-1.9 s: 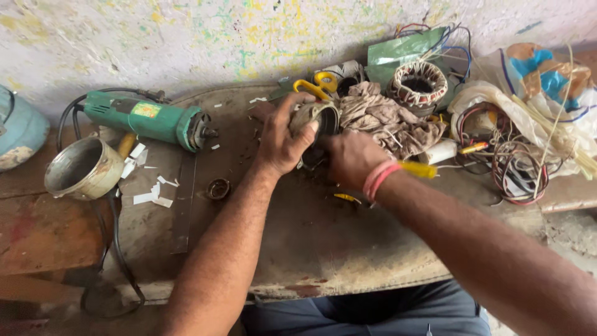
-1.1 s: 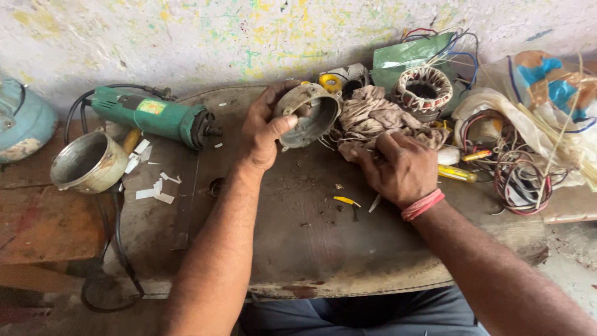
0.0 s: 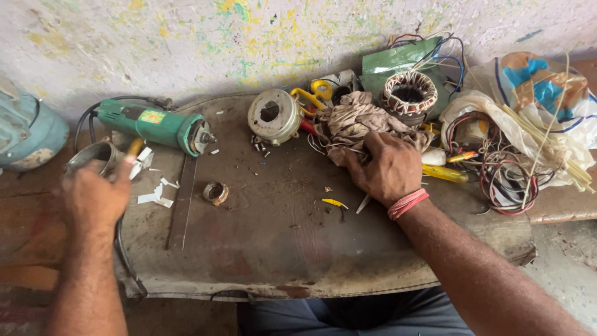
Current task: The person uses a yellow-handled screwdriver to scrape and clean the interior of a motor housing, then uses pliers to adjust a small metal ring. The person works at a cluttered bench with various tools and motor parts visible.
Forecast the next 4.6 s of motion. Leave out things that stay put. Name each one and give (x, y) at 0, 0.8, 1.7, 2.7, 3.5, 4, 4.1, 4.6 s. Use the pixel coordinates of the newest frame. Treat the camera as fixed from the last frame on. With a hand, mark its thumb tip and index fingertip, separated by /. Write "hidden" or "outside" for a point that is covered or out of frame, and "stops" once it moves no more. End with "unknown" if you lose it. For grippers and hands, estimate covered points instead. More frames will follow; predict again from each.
deep metal motor housing: (95, 164) (295, 160) (298, 149) (307, 150) stops
yellow-handled screwdriver: (438, 172) (442, 174) (431, 175) (406, 165) (402, 168) (404, 172) (404, 173) (410, 185)
left hand: (129, 169)/(109, 175) (295, 200)/(291, 175) (312, 113)/(306, 112) (323, 112)/(325, 116) (325, 115)/(329, 114) (324, 119)/(331, 115) stops
right hand: (344, 154)/(369, 154) (352, 148)/(373, 149) (360, 162)/(356, 152) (327, 166)/(328, 165) (326, 167)/(335, 162) (327, 173)/(329, 168) (325, 164)/(327, 161) (329, 179)/(327, 169)

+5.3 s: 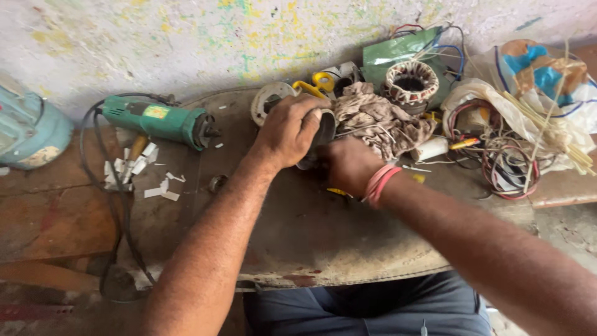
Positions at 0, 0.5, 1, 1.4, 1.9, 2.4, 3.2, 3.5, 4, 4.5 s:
yellow-handled screwdriver: (415, 177) (407, 187) (402, 163) (403, 186) (406, 162) (407, 168) (403, 182) (406, 179) (404, 174) (407, 167)
right hand: (328, 165)/(325, 161) (328, 169)/(324, 158) (328, 159)/(331, 151) (327, 167)/(324, 157) (332, 160)/(335, 149) (335, 163)/(333, 151) (327, 168)/(324, 152) (335, 163)/(328, 155) (336, 163)/(332, 151) (332, 172)/(332, 151)

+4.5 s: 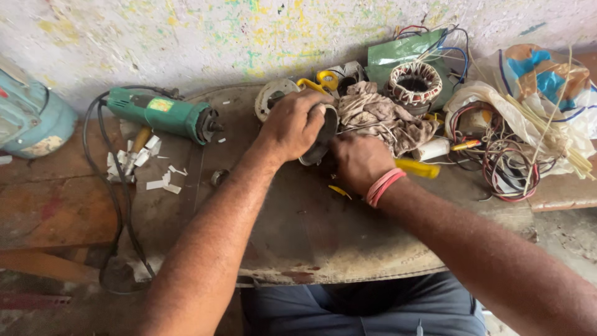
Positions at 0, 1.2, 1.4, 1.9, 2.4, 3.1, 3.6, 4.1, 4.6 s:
yellow-handled screwdriver: (412, 167) (412, 156) (412, 153) (411, 162) (409, 172) (445, 186) (414, 108) (387, 150) (387, 134)
left hand: (322, 110)/(328, 103) (320, 104)/(325, 93) (316, 102)/(321, 95) (314, 104)/(321, 96) (311, 121)/(314, 112) (306, 113)/(310, 94) (306, 107)/(310, 98) (312, 113)/(313, 99) (309, 106)/(310, 99)
right hand: (337, 170)/(337, 149) (341, 158)/(332, 139) (326, 171)/(327, 150) (326, 166)/(319, 156) (369, 128)/(366, 118) (407, 134)/(394, 101) (358, 133)/(354, 132) (340, 137)/(336, 127) (337, 132)/(344, 125)

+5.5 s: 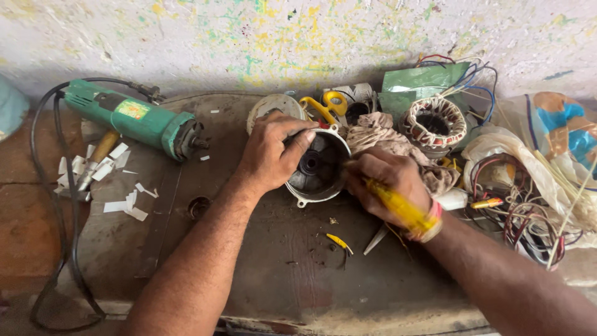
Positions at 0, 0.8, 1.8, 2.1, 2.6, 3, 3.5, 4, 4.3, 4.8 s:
yellow-handled screwdriver: (394, 202) (405, 185) (412, 173) (413, 178) (408, 187) (403, 198) (412, 182) (412, 179) (408, 190) (399, 193)
right hand: (348, 178)/(354, 176) (351, 170)/(361, 170) (357, 174)/(367, 176) (359, 178)/(363, 177) (355, 175)/(363, 172) (356, 180)/(356, 175) (355, 179)/(356, 171) (357, 174)/(360, 171) (351, 177)/(356, 171) (352, 176)/(367, 172)

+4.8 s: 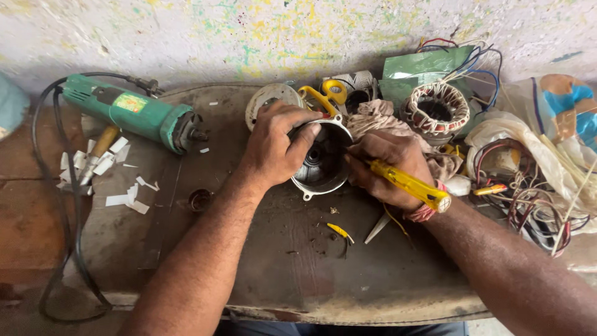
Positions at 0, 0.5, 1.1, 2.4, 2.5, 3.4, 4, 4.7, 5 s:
yellow-handled screwdriver: (399, 179) (413, 173) (449, 136) (406, 172) (405, 172) (390, 190) (402, 182) (405, 184) (404, 193)
left hand: (316, 129)/(320, 116) (319, 132)/(322, 119) (332, 139)/(339, 119) (331, 136)/(331, 120) (328, 137)/(330, 121) (331, 138)/(331, 121) (331, 135)/(333, 119) (323, 131)/(327, 117) (311, 127)/(319, 117)
right hand: (352, 164)/(366, 160) (361, 170)/(360, 162) (375, 158)/(379, 155) (353, 165)/(365, 161) (350, 173)/(362, 165) (350, 176)/(357, 167) (355, 176)/(359, 167) (354, 167)/(359, 165) (357, 185)/(357, 175)

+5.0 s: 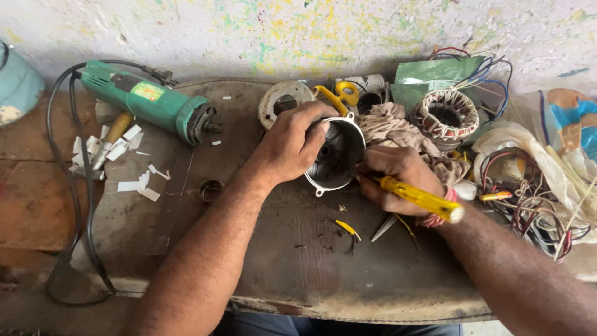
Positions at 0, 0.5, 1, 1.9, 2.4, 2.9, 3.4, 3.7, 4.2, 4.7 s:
deep metal motor housing: (332, 153) (333, 154) (332, 155) (338, 156) (334, 155) (332, 162) (343, 173) (342, 172) (340, 170) (338, 169)
yellow-handled screwdriver: (412, 194) (410, 186) (414, 173) (393, 224) (403, 206) (498, 140) (502, 175) (461, 234) hidden hidden
left hand: (326, 125)/(333, 116) (331, 126)/(336, 115) (328, 127)/(335, 117) (334, 129)/(337, 118) (331, 129)/(334, 120) (340, 143)/(344, 124) (361, 151)/(357, 130) (358, 144)/(353, 128) (356, 145)/(353, 129) (353, 145)/(350, 128)
right hand: (366, 185)/(367, 175) (357, 172)/(366, 168) (357, 176)/(364, 173) (360, 199)/(369, 189) (362, 194)/(371, 183) (415, 132)/(407, 131) (460, 165)/(445, 124) (458, 184)/(432, 168) (443, 212)/(419, 183) (481, 221)/(466, 206)

